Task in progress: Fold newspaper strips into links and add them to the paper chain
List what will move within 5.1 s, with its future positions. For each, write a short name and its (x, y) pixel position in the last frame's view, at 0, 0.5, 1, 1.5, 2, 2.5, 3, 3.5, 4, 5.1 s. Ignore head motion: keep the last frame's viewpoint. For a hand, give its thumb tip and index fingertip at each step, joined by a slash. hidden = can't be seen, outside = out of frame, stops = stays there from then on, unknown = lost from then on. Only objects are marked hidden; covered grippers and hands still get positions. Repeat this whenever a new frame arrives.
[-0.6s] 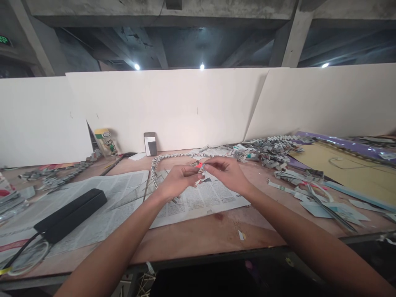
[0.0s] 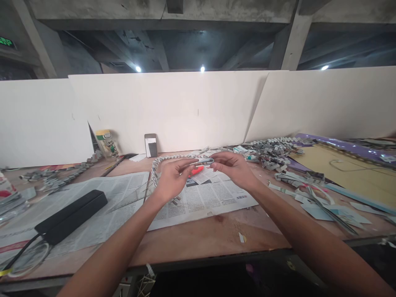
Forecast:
folded newspaper strip: (203, 163) (199, 167) (198, 169) (200, 165) (198, 168) (201, 171) (200, 174) (201, 172) (201, 165) (200, 158)
left hand: (195, 165)/(198, 159) (195, 165)/(196, 162) (195, 169)/(195, 164) (194, 165)/(195, 161) (197, 168)/(198, 163) (198, 172)/(200, 175) (199, 177)/(200, 181) (198, 173)/(201, 176) (185, 157)/(189, 160) (197, 168)/(197, 164)
right hand: (211, 165)/(210, 159) (208, 173)/(204, 168) (207, 175)/(206, 175) (206, 168)/(204, 168) (207, 169)/(208, 175) (207, 171)/(207, 177) (204, 176)/(209, 183) (206, 174)/(209, 185) (207, 167)/(213, 181) (207, 175)/(198, 177)

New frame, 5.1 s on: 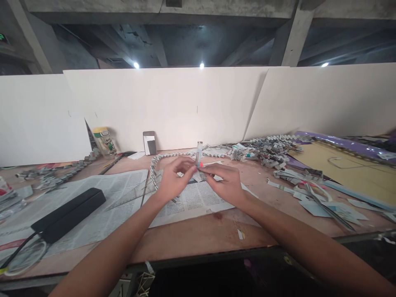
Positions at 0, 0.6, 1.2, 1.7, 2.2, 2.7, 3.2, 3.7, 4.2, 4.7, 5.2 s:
folded newspaper strip: (199, 155) (200, 150) (200, 161) (200, 164) (195, 160) (201, 163) (202, 158) (202, 159) (204, 163) (207, 163) (198, 170)
left hand: (196, 165)/(196, 162) (197, 168)/(200, 169) (201, 168)/(199, 161) (203, 169)/(201, 169) (199, 168)/(199, 167) (202, 167)/(199, 166) (202, 166)/(199, 165) (202, 169)/(201, 174) (204, 171)/(202, 180) (201, 168)/(199, 175) (199, 163)/(196, 169)
right hand: (206, 173)/(197, 174) (204, 171)/(200, 169) (203, 167)/(204, 164) (203, 166)/(203, 172) (201, 176)/(200, 173) (202, 172)/(201, 173) (203, 170)/(204, 176) (202, 167)/(203, 170) (204, 166)/(203, 169) (205, 165)/(206, 165) (203, 181)/(196, 176)

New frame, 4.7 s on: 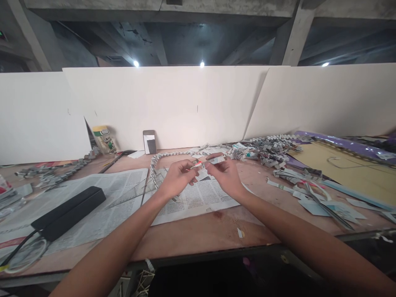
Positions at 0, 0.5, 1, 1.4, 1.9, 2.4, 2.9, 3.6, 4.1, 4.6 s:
folded newspaper strip: (207, 163) (198, 169) (196, 168) (198, 165) (200, 168) (201, 167) stops
left hand: (202, 167)/(199, 174) (199, 162)/(196, 168) (198, 163)/(193, 174) (199, 163)/(199, 170) (200, 167)/(205, 167) (199, 166)/(204, 169) (200, 170)/(206, 164) (201, 171)/(205, 163) (202, 173)/(206, 166) (203, 176)/(204, 169)
right hand: (206, 164)/(207, 165) (203, 180)/(197, 175) (200, 182)/(194, 184) (200, 171)/(202, 172) (202, 166)/(205, 168) (205, 169)/(201, 166) (208, 167)/(205, 165) (208, 169)/(206, 171) (208, 166)/(207, 168) (207, 168)/(205, 165)

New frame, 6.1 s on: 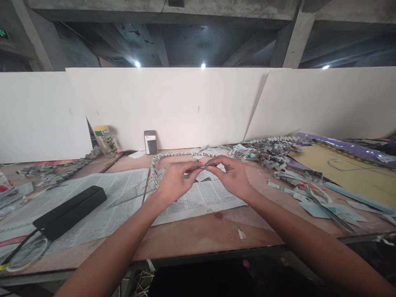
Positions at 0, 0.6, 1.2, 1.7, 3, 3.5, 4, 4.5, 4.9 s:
folded newspaper strip: (203, 167) (201, 147) (201, 149) (195, 181) (204, 168) stops
zigzag newspaper chain: (174, 154) (174, 154) (174, 154) (177, 156) (174, 161) stops
left hand: (202, 169)/(206, 168) (200, 149)/(200, 151) (181, 185)/(187, 174) (190, 173)/(195, 182) (189, 173)/(190, 168) (188, 167)/(187, 167) (192, 176)/(195, 165) (194, 175)/(196, 169) (194, 176)/(197, 169)
right hand: (208, 167)/(207, 167) (202, 148)/(202, 149) (202, 153)/(201, 154) (203, 185)/(201, 187) (203, 172)/(195, 169) (202, 173)/(196, 173) (199, 176)/(194, 166) (200, 176)/(200, 179) (199, 177)/(201, 186)

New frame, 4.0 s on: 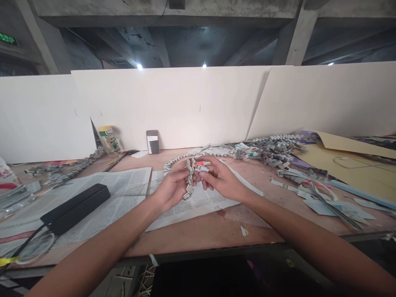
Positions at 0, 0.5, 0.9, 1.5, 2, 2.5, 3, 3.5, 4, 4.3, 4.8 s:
folded newspaper strip: (202, 168) (205, 167) (205, 167) (205, 172) (204, 173) (206, 175) (209, 173) (209, 173) (202, 174) stops
left hand: (193, 172)/(197, 161) (195, 171)/(198, 165) (195, 172)/(198, 165) (192, 171)/(194, 163) (178, 178)/(188, 185) (176, 185)/(181, 205) (183, 180)/(185, 185) (190, 166)/(193, 165) (193, 172)/(196, 166) (195, 173)/(198, 167) (196, 170)/(196, 165)
right hand: (201, 172)/(195, 163) (202, 172)/(201, 175) (201, 173)/(203, 183) (201, 178)/(206, 184) (209, 173)/(208, 182) (209, 177)/(207, 183) (210, 172)/(207, 177) (205, 169)/(204, 175) (202, 170)/(202, 173) (200, 172)/(206, 180) (201, 173)/(207, 181)

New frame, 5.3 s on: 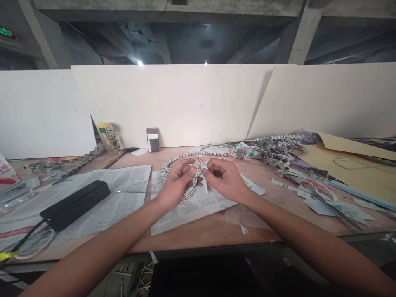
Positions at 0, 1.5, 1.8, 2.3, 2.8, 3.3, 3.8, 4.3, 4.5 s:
left hand: (198, 168)/(197, 162) (195, 172)/(197, 163) (196, 174)/(199, 164) (193, 170)/(195, 160) (196, 168)/(201, 164) (198, 166)/(198, 170) (196, 165)/(194, 171) (199, 170)/(197, 170) (199, 173)/(197, 168)
right hand: (202, 172)/(210, 180) (202, 170)/(203, 169) (204, 170)/(207, 168) (210, 172)/(202, 166) (205, 179)/(200, 181) (203, 172)/(204, 179) (203, 175)/(204, 179) (204, 174)/(206, 178) (204, 172)/(206, 177)

